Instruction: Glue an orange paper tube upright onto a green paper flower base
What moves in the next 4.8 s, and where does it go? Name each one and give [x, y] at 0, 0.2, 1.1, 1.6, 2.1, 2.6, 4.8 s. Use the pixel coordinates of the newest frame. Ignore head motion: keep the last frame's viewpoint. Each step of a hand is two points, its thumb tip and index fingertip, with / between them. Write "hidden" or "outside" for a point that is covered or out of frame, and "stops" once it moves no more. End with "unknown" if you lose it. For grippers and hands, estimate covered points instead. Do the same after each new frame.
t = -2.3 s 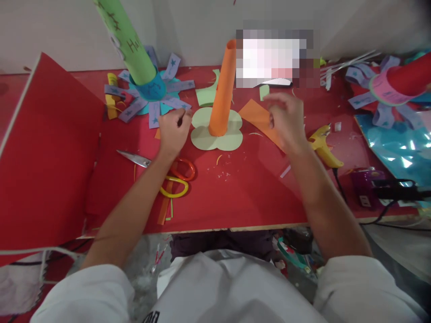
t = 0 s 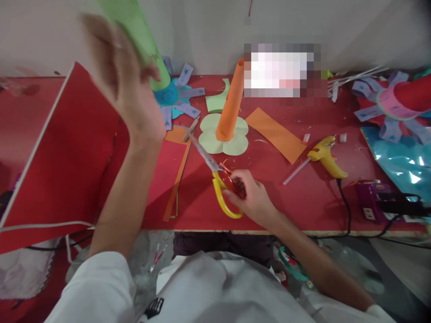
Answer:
scissors with yellow and red handles: [218, 174] [262, 184] [279, 174] [279, 140] [262, 134] [260, 140] [260, 140]
small light green paper piece: [214, 109] [216, 109] [214, 94] [229, 95] [240, 74] [240, 76] [250, 86]
orange paper tube on green flower base: [229, 117] [229, 117] [206, 89] [217, 70] stops
right hand: [223, 191]/[228, 182] [266, 205]/[272, 196] [264, 195]/[272, 194] [275, 150]/[267, 169] [270, 143]/[245, 157] [259, 154]/[248, 158] [258, 154]/[248, 155]

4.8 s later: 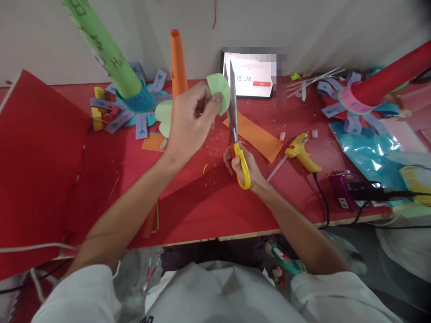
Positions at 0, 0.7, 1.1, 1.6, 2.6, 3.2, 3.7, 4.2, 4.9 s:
small light green paper piece: [219, 91] [217, 90] [215, 89] [215, 86] [212, 85] [219, 90] [205, 87] [198, 80] [200, 77]
left hand: [235, 91]/[211, 118] [229, 86]/[206, 116] [226, 84]/[205, 116] [224, 77]/[202, 112] [222, 79]/[208, 105] [228, 82]/[211, 110] [221, 75]/[209, 101] [213, 61]/[199, 84] [213, 65]/[197, 84]

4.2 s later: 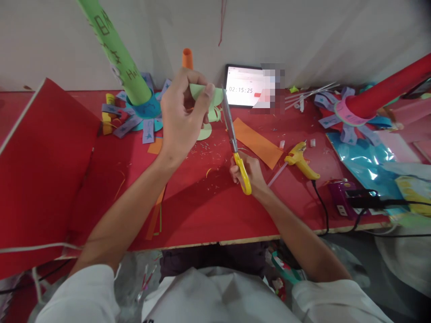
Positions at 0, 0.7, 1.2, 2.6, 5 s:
small light green paper piece: [207, 93] [210, 91] [226, 104] [228, 108] [217, 101]
left hand: [222, 79]/[208, 96] [221, 82]/[206, 97] [239, 103]/[225, 112] [243, 106]/[223, 125] [229, 94]/[218, 116]
right hand: [228, 164]/[238, 168] [236, 165]/[231, 166] [237, 165]/[232, 165] [236, 166]/[229, 165] [233, 165]/[236, 168]

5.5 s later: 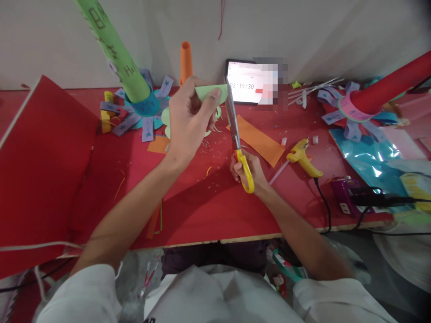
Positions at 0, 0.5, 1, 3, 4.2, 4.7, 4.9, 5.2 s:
small light green paper piece: [212, 93] [209, 89] [208, 87] [220, 97] stops
left hand: [225, 84]/[212, 103] [220, 77]/[203, 105] [220, 76]/[203, 101] [233, 91]/[212, 117] [236, 95]/[218, 120] [236, 93]/[217, 119] stops

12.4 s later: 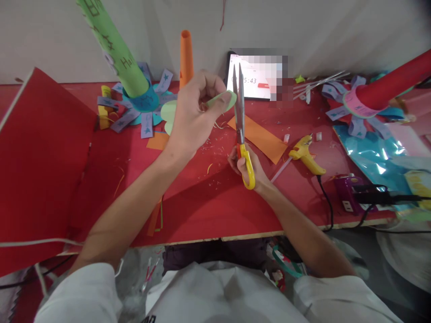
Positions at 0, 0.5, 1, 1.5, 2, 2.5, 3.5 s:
small light green paper piece: [224, 100] [219, 96] [218, 96] [218, 97] [221, 91] [218, 95] [215, 97]
left hand: [236, 96]/[224, 102] [234, 90]/[221, 100] [239, 90]/[221, 100] [230, 96]/[221, 102] [234, 85]/[213, 98] [235, 95]/[227, 103] [232, 97]/[226, 106]

